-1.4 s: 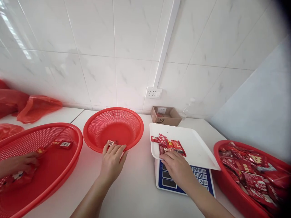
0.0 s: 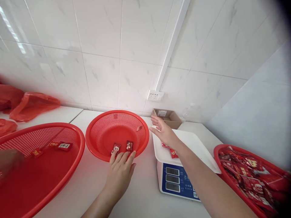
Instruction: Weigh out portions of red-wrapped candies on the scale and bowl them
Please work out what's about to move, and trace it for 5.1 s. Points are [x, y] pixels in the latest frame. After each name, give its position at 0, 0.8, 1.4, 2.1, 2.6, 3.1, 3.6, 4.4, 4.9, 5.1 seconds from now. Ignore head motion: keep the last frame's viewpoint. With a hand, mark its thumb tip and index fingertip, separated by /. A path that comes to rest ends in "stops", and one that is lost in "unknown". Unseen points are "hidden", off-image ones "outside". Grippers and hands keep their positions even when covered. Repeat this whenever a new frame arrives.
small red candy: [139, 128] [107, 135] stops
red and yellow candy packet: [174, 153] [174, 153] [172, 145] [115, 143] stops
bunch of red candy packets: hidden hidden hidden hidden hidden [250, 183] [188, 152] [172, 153] [174, 155] [174, 156]
left hand: [132, 161]/[136, 153] [133, 161]/[136, 152] [134, 161]/[137, 152] [126, 154]/[131, 150] [143, 155]/[147, 150] [181, 153]/[186, 149] [169, 151]/[169, 141] [169, 157]/[170, 151] [173, 165]/[175, 154] [176, 166]/[180, 158]
right hand: [151, 129]/[151, 119] [165, 131]/[164, 121] [166, 142]/[168, 143] [148, 161]/[143, 149] [241, 187]/[239, 169] [251, 186]/[243, 179] [186, 144]/[183, 144] [186, 151]/[181, 140] unknown

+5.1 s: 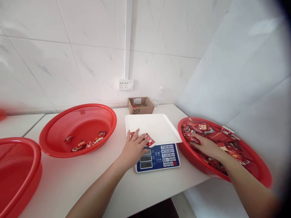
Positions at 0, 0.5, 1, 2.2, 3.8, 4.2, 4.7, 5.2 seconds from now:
bunch of red candy packets: [144, 139] [143, 138] [143, 139] [135, 133] [118, 129] stops
long red candy packet: hidden [206, 137] [209, 144] [163, 123] [114, 130] stops
handful of red and gold candy packets: hidden hidden hidden hidden hidden [212, 126] [150, 129] [144, 136]
left hand: [145, 148]/[148, 140] [146, 146]/[150, 141] [142, 144]/[151, 143] [128, 127]/[134, 126] [110, 121]/[121, 120] stops
right hand: [191, 141]/[188, 135] [203, 135]/[199, 134] [202, 143]/[201, 140] [160, 124]/[160, 118] unknown

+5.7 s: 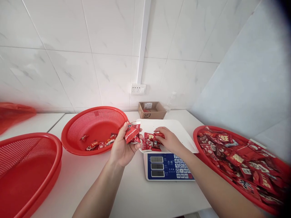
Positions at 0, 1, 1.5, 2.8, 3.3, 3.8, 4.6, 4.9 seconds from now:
bunch of red candy packets: [134, 134] [135, 134] [138, 136] [146, 141] [153, 141] stops
long red candy packet: [132, 133] [132, 133] [135, 135] [132, 131] [123, 137] [128, 139] [129, 136] [134, 138]
handful of red and gold candy packets: [156, 139] [155, 142] [158, 143] [162, 144] [162, 144] [162, 142] [163, 145] [163, 145]
left hand: [127, 124]/[137, 126] [129, 123]/[138, 126] [134, 126]/[142, 128] [141, 130]/[140, 123] [134, 139]/[133, 123] [139, 142]/[138, 126] [138, 136]/[138, 123] [144, 140]/[143, 126]
right hand: [158, 136]/[154, 133] [161, 141]/[154, 136] [164, 145]/[160, 137] [171, 133]/[169, 131] [190, 146]/[187, 143] [165, 143]/[161, 136] [238, 143]/[236, 139] [224, 151]/[224, 149]

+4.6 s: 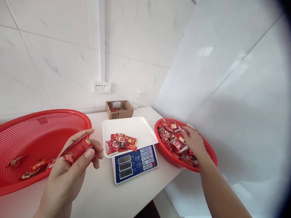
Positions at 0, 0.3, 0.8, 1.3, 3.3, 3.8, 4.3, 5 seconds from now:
small round red colander: [40, 148] [40, 148] [40, 148] [40, 148] hidden outside [52, 148] [52, 148]
long red candy packet: [77, 150] [87, 150] [82, 152] [66, 159] hidden hidden [172, 147] [172, 148]
left hand: [91, 147]/[92, 130] [99, 149]/[99, 132] [98, 150]/[98, 134] [93, 153]/[93, 135] outside [73, 152]/[66, 139] [125, 155]/[121, 135] [120, 140]/[121, 132]
right hand: [181, 130]/[181, 127] [175, 138]/[175, 136] [176, 131]/[174, 129] [131, 139]/[129, 136] unknown

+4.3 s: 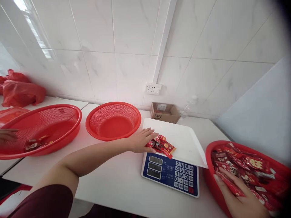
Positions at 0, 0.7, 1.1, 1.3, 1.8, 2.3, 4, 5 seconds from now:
bunch of red candy packets: [155, 142] [155, 134] [127, 120] [124, 123] [115, 131] stops
long red candy packet: [230, 183] [230, 183] [230, 183] [230, 184] [229, 184] [228, 184] [150, 137] [150, 137]
handful of red and gold candy packets: [166, 148] [166, 148] [166, 148] [166, 148] [172, 147] [169, 139] [122, 130] [122, 130]
left hand: [156, 153]/[158, 134] [156, 138]/[159, 131] [129, 123]/[130, 117] [132, 127]/[131, 118] [178, 158]/[178, 145] [172, 143]/[168, 141] [152, 138]/[152, 126] [152, 153]/[155, 145]
right hand: [216, 176]/[218, 170] [216, 176]/[218, 170] [216, 175]/[217, 169] [216, 175]/[217, 169] [217, 175]/[217, 170] [217, 175]/[218, 170] [272, 205]/outside [268, 168]/[267, 163]

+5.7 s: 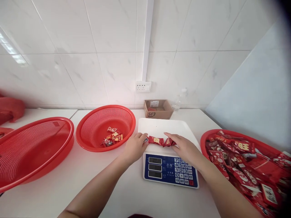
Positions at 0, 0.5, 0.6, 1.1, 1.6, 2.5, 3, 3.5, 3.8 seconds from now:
handful of red candy packets: [163, 142] [165, 137] [166, 135] [163, 141] [162, 142] [158, 143] stops
shiny red candy packet: hidden hidden hidden hidden [167, 139] [146, 154] [144, 157] [137, 162] [138, 164]
left hand: [147, 142]/[148, 135] [160, 150]/[159, 137] [161, 151]/[160, 140] [159, 153]/[158, 139] [160, 154]/[159, 141] [144, 149]/[145, 139] [144, 152]/[144, 142] [144, 152]/[142, 144] [145, 154]/[143, 148]
right hand: [174, 144]/[163, 134] [169, 138]/[166, 134] [169, 135]/[167, 131] [164, 139]/[162, 140] [166, 138]/[163, 135] [262, 186]/[275, 173] outside [245, 172]/[245, 161] [245, 171]/[245, 162]

